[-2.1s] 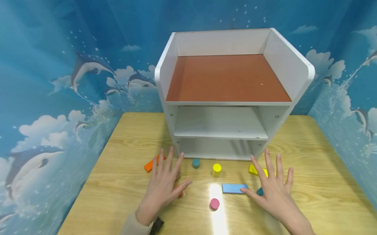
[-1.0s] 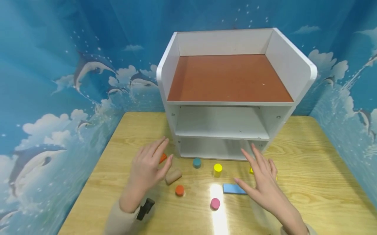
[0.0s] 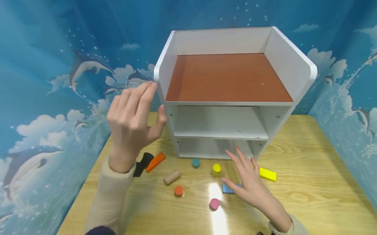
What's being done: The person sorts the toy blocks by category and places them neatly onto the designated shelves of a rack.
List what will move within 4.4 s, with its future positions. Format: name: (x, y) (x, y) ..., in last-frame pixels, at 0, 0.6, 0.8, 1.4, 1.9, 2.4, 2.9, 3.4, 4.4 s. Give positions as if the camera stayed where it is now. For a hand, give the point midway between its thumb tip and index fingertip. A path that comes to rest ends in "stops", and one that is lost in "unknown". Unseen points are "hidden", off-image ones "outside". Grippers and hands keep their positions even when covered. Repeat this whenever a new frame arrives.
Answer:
yellow cylinder block: (217, 170) (217, 170) (217, 170) (217, 170) (217, 170) (217, 170) (218, 164) (218, 162) (215, 137)
left hand: (157, 94) (167, 56) (168, 58) (164, 57) (164, 56) unknown
right hand: (223, 166) (216, 171) (216, 173) (215, 171) (215, 171) (216, 170) (217, 166) (217, 162) (214, 137)

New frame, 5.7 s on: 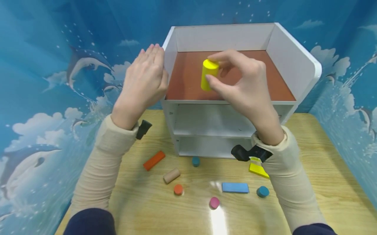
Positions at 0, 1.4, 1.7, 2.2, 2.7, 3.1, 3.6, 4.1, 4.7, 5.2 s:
right hand: (209, 68) (209, 64) (216, 64) (235, 81) (242, 108) (231, 128) (210, 144) (186, 156) (173, 167) (170, 178)

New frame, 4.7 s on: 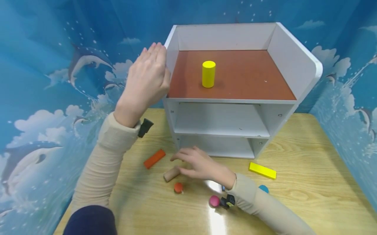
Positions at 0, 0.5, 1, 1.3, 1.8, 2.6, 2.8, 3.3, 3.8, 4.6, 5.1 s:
natural wood cylinder block: (171, 174) (170, 175) (170, 176) (170, 177) (170, 178) (174, 170) (174, 166) (177, 159) (183, 148) (205, 118) (227, 85)
right hand: (174, 165) (170, 176) (168, 180) (169, 179) (167, 180) (175, 174) (171, 172) (174, 161) (181, 150) (206, 119) (230, 84)

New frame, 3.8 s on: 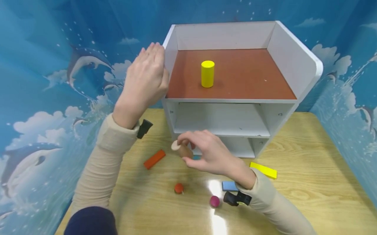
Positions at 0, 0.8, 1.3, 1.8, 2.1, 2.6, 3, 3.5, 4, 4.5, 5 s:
natural wood cylinder block: (182, 149) (203, 119) (226, 86) (244, 69) (249, 74) stops
right hand: (180, 151) (205, 120) (229, 84) (246, 65) (251, 69) (252, 70) (252, 69) (258, 68) (261, 79) (252, 103) (240, 122)

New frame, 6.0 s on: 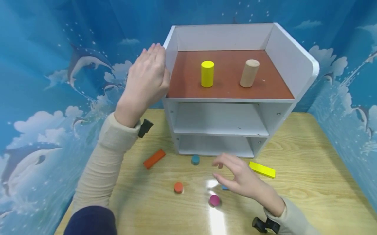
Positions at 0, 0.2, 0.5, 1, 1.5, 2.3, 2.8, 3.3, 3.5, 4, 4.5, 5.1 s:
short pink cylinder block: (214, 200) (214, 200) (214, 200) (215, 200) (215, 200) (210, 182) (208, 155) (201, 130) (199, 122) (194, 117) stops
right hand: (212, 171) (210, 183) (210, 196) (214, 203) (215, 203) (209, 186) (205, 157) (199, 131) (197, 124) (192, 119) stops

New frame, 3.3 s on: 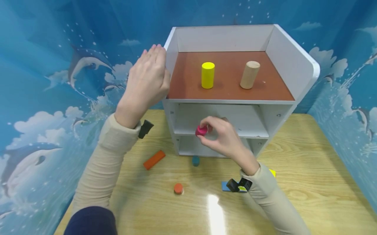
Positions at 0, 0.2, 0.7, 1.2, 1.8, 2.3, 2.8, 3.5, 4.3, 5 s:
short pink cylinder block: (201, 131) (199, 123) (194, 118) stops
right hand: (199, 132) (197, 125) (192, 120) (189, 119) (190, 119) (192, 120) (191, 138) (193, 157) (193, 163) (192, 163)

